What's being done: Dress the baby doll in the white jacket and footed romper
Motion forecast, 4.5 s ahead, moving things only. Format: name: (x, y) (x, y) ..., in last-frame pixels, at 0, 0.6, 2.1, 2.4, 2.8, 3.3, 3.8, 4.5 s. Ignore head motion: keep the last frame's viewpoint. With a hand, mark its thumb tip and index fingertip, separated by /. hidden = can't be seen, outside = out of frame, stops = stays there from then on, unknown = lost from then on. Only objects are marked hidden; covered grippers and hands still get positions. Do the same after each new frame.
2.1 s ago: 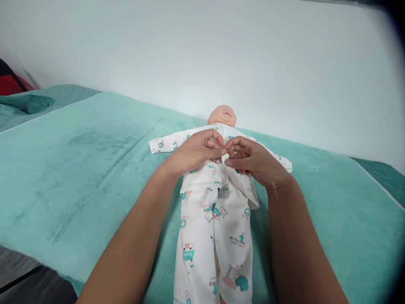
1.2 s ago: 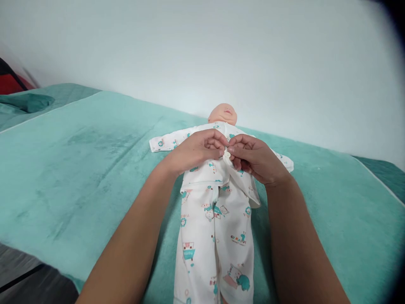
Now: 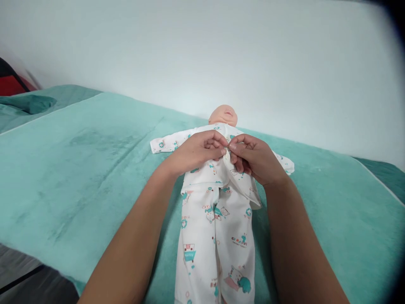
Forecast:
white printed baby jacket: (220, 166) (231, 164) (225, 159) stops
white printed baby pants: (215, 245) (215, 245) (215, 245) (215, 245) (215, 245) (223, 253) (220, 247) (223, 247)
left hand: (226, 153)/(229, 149) (196, 183)/(195, 189) (124, 141)/(121, 135) (17, 146)/(39, 148) (182, 190)/(184, 182) outside/(216, 292) (195, 301)/(202, 286) outside
right hand: (230, 145)/(231, 148) (219, 201)/(227, 215) (360, 185)/(350, 185) outside (293, 222)/(290, 198) outside/(250, 293) outside outside

